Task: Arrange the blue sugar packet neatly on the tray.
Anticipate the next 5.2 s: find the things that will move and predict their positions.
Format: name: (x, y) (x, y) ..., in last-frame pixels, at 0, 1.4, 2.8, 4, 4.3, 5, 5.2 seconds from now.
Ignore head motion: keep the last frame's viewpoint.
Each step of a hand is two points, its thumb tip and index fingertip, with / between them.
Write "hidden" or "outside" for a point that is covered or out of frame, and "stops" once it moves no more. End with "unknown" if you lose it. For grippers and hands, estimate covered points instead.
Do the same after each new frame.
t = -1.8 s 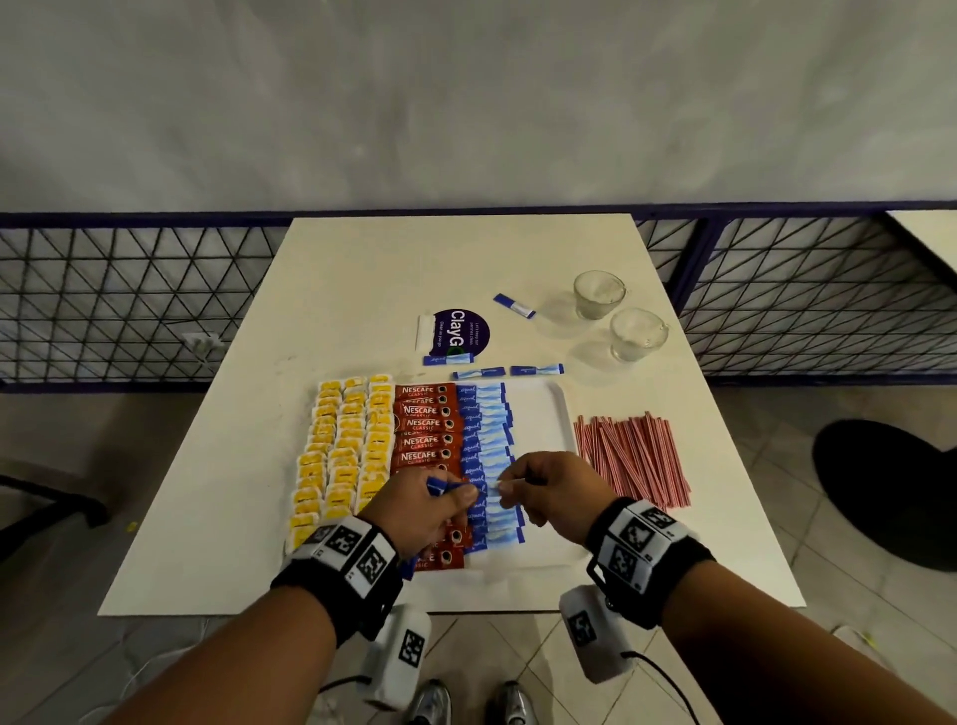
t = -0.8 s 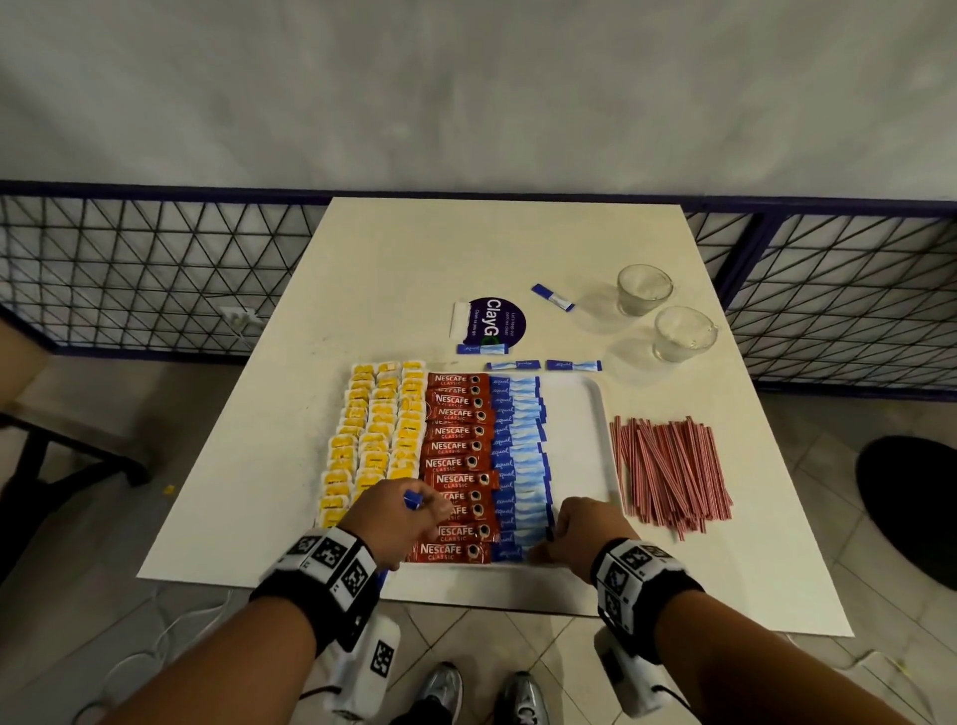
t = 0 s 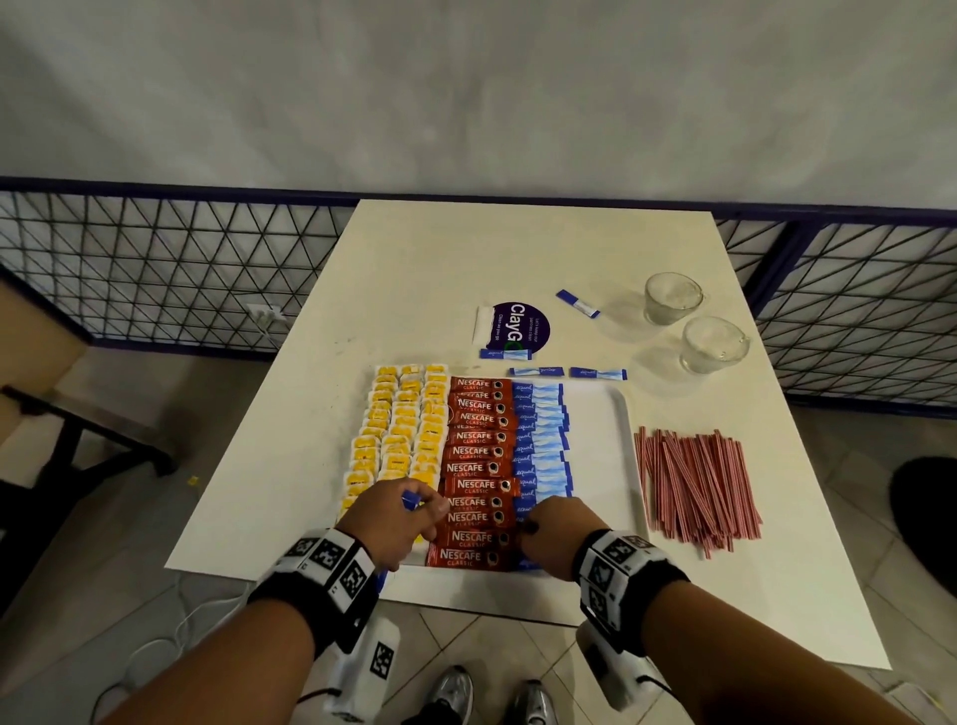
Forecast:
blue sugar packet: (411, 499) hidden (465, 389) (539, 390) stops
blue sugar packet: hidden hidden (416, 382) (406, 382) (438, 371) (519, 342) (523, 350)
left hand: (446, 496)/(440, 502) (429, 409)/(437, 461) (440, 391)/(440, 396) (430, 375)/(428, 390) (426, 354)/(433, 387) (505, 340)/(504, 365) (501, 355)/(500, 369)
right hand: (520, 528)/(529, 532) (519, 520)/(526, 532) (481, 382)/(486, 387) (553, 383)/(561, 401) (551, 371)/(570, 407) (519, 339)/(526, 353) (535, 343)/(538, 352)

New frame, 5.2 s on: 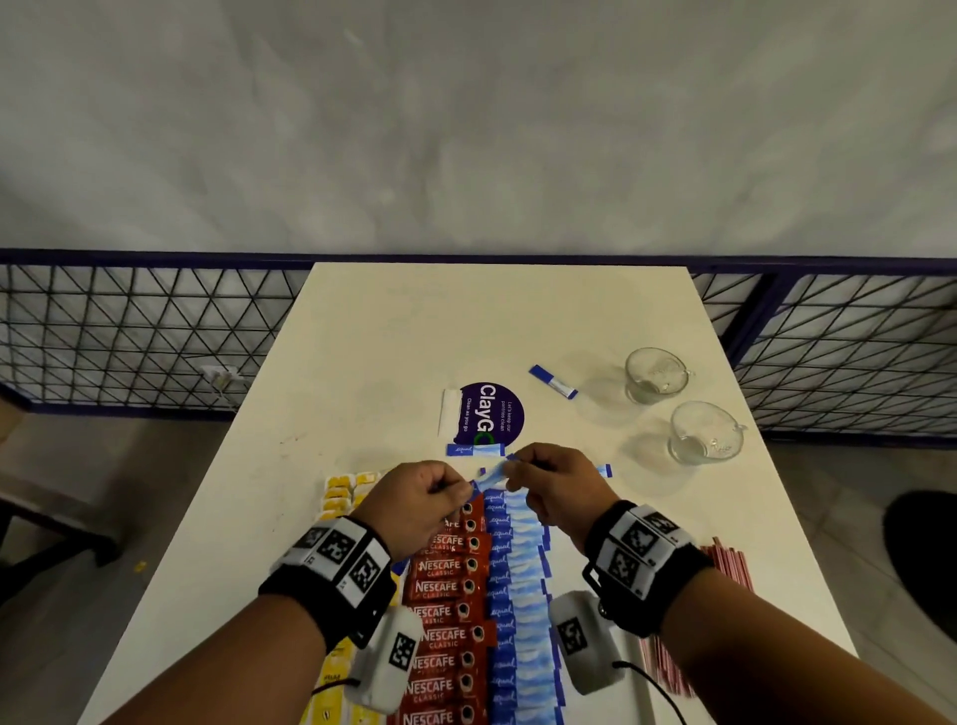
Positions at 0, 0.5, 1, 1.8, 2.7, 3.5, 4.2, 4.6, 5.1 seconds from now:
blue sugar packet: (490, 477) (529, 512) (514, 513) hidden hidden hidden hidden hidden hidden
blue sugar packet: hidden hidden hidden (437, 531) (526, 525) (516, 521) stops
blue sugar packet: (604, 469) (604, 469) (604, 469) (604, 469) (604, 469) (604, 469) (604, 469) (566, 469) (563, 429)
blue sugar packet: (474, 448) (474, 448) (474, 448) (474, 448) (474, 448) (474, 448) (474, 448) (490, 447) (525, 449)
left hand: (465, 484)/(464, 503) (436, 482)/(430, 501) (410, 500)/(406, 515) (471, 474)/(468, 487) (331, 506)/(311, 502) (321, 531)/(304, 530) (461, 440)/(456, 435) (477, 446)/(472, 443) (524, 471)/(513, 455)
right hand: (505, 468)/(509, 480) (552, 508)/(555, 520) (531, 504)/(549, 534) (471, 473)/(471, 485) (552, 512)/(556, 522) (532, 514)/(550, 532) (585, 450)/(583, 438) (581, 467)/(578, 456) (577, 429)/(575, 433)

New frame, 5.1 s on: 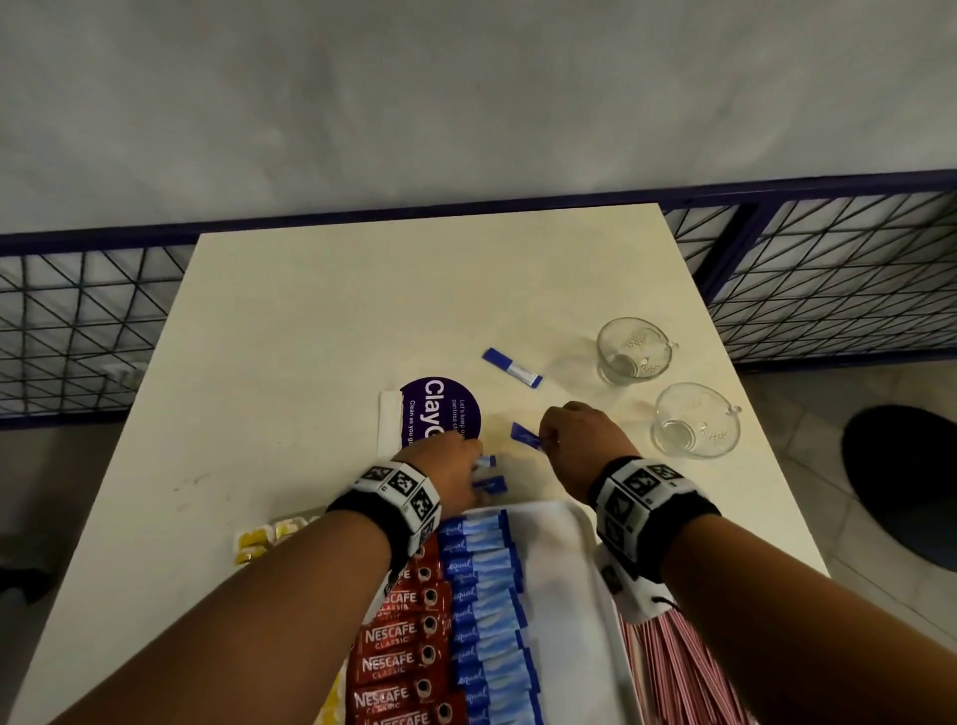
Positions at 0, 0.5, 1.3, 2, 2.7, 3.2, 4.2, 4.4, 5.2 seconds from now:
blue sugar packet: (528, 437) (591, 465) (620, 463) outside (451, 678) (493, 636) (473, 632) hidden hidden
blue sugar packet: (511, 368) (527, 380) (516, 424) (235, 605) (213, 639) (204, 701) outside outside outside
left hand: (485, 491)/(470, 469) (518, 383)/(520, 365) (554, 409)/(555, 461) (280, 603)/(297, 631) (254, 631)/(236, 693) (243, 687)/outside outside outside outside
right hand: (544, 436)/(543, 439) (607, 465)/(603, 466) (611, 443)/(597, 446) (399, 595)/(396, 631) (529, 587)/(525, 620) (536, 583)/(540, 612) (509, 566)/(540, 602) (483, 612)/(516, 633) (487, 715)/outside

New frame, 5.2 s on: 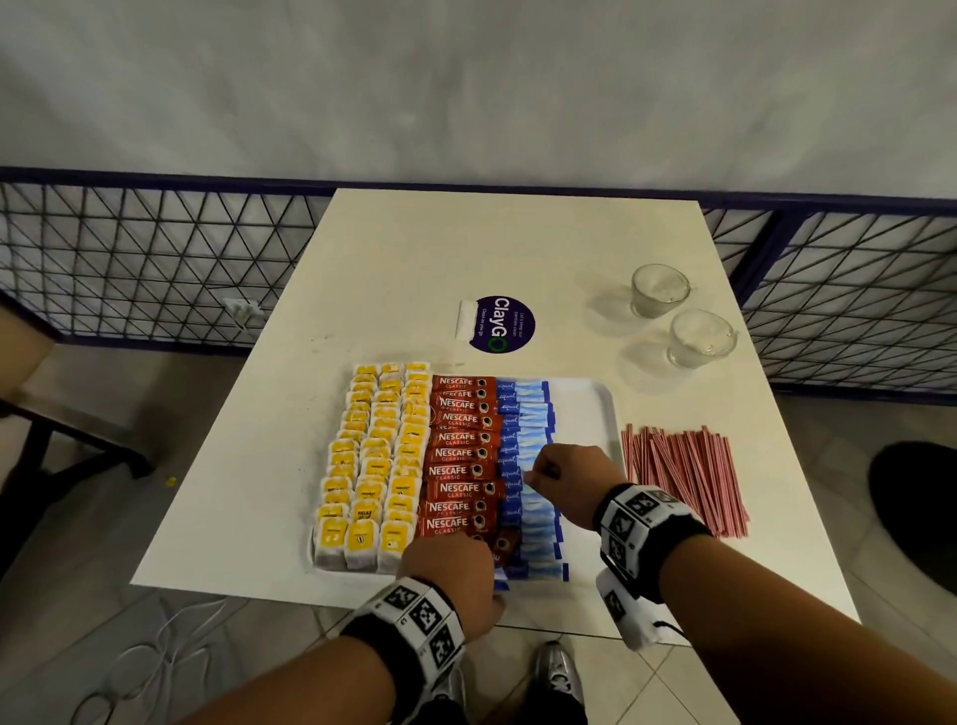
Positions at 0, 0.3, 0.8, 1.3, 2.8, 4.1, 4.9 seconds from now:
blue sugar packet: (501, 580) (504, 579) (496, 578) (440, 548) (482, 417) (503, 381) (529, 432)
red Nescafe sachet: (502, 547) (506, 545) (503, 537) (459, 508) (464, 488) stops
left hand: (503, 591)/(476, 575) (501, 590)/(478, 577) (471, 562)/(467, 557) (435, 550)/(432, 531) (489, 429)/(474, 434) (468, 373)/(473, 375) (435, 388)/(440, 405)
right hand: (524, 469)/(544, 481) (528, 472)/(543, 483) (504, 473)/(536, 507) (493, 519)/(491, 526) (519, 421)/(512, 425) (530, 379)/(526, 382) (548, 432)/(556, 433)

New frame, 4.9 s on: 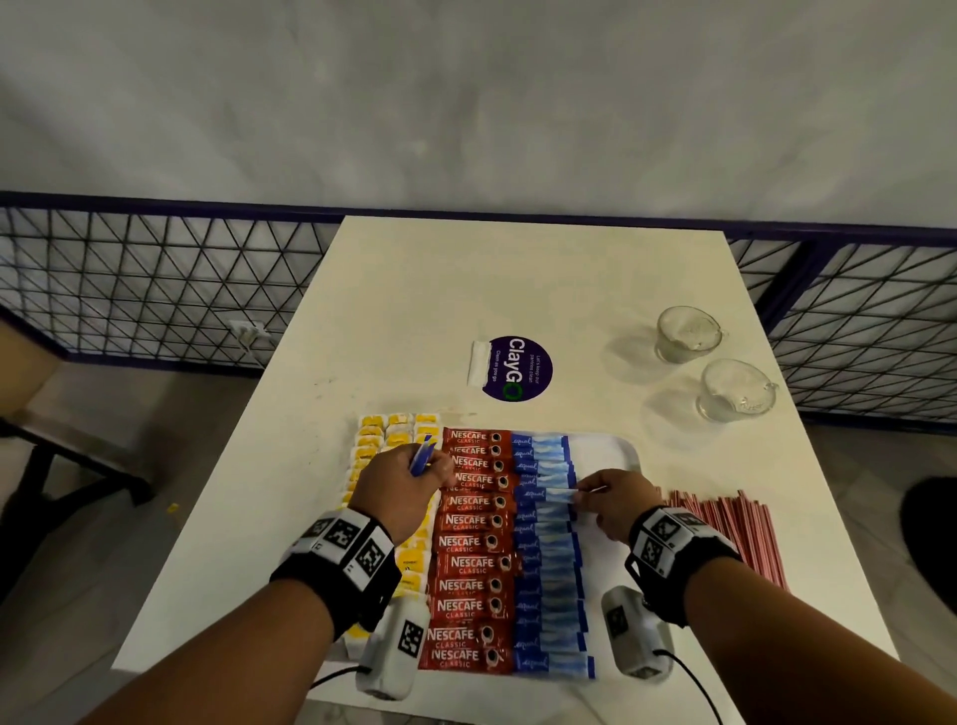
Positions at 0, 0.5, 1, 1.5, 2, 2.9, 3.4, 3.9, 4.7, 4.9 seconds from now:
blue sugar packet: hidden hidden hidden (437, 460) (480, 476) (527, 439) (552, 492) (546, 502) hidden hidden
blue sugar packet: hidden hidden hidden hidden hidden (461, 437) (359, 450) (346, 462) (486, 470) (513, 478)
left hand: (446, 455)/(452, 475) (446, 454)/(449, 477) (443, 453)/(446, 477) (461, 454)/(470, 482) (464, 408)/(517, 457) (495, 446)/(503, 450) (384, 448)/(386, 467) (369, 462)/(370, 481) (497, 492)/(506, 499) (519, 493)/(530, 501)
right hand: (568, 496)/(577, 497) (580, 489)/(582, 492) (564, 485)/(577, 491) (548, 435)/(560, 452) (491, 452)/(502, 453) (543, 437)/(549, 451) (587, 493)/(582, 499) (568, 503)/(574, 507) (501, 464)/(499, 457) (519, 459)/(525, 468)

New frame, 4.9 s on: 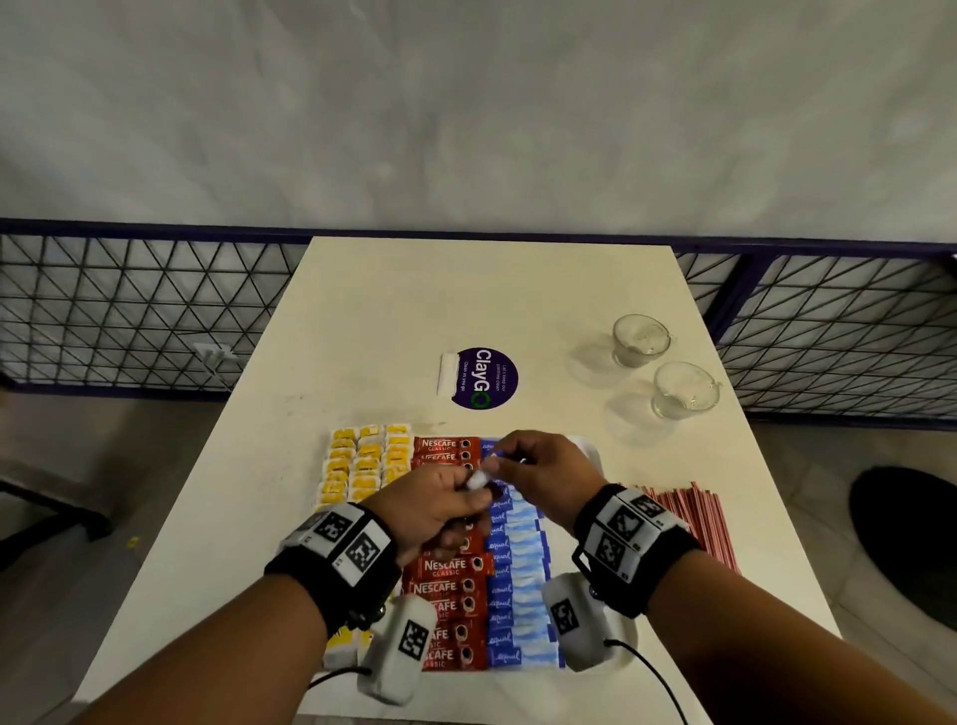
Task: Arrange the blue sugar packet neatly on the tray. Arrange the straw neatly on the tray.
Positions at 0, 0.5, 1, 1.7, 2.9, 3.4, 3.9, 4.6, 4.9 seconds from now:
blue sugar packet: (480, 477) (498, 458) (516, 478) (516, 520) hidden hidden hidden hidden hidden
bunch of red-striped straws: (695, 520) (695, 520) (695, 520) (695, 520) (693, 548) (701, 544) (694, 533) (694, 403) (704, 398)
left hand: (486, 491)/(496, 498) (466, 467)/(478, 453) (428, 466)/(432, 465) (305, 536)/(297, 535) (664, 523)/(638, 522) (693, 538)/(652, 523) (666, 514)/(652, 517) (692, 381)/(704, 388) (756, 388)/(757, 389)
right hand: (485, 459)/(491, 467) (521, 452)/(523, 445) (543, 471)/(544, 482) (538, 514)/(553, 531) (718, 508)/(735, 518) (709, 524)/(717, 538) (701, 523)/(699, 532) (718, 430)/(669, 460) (705, 404)/(649, 410)

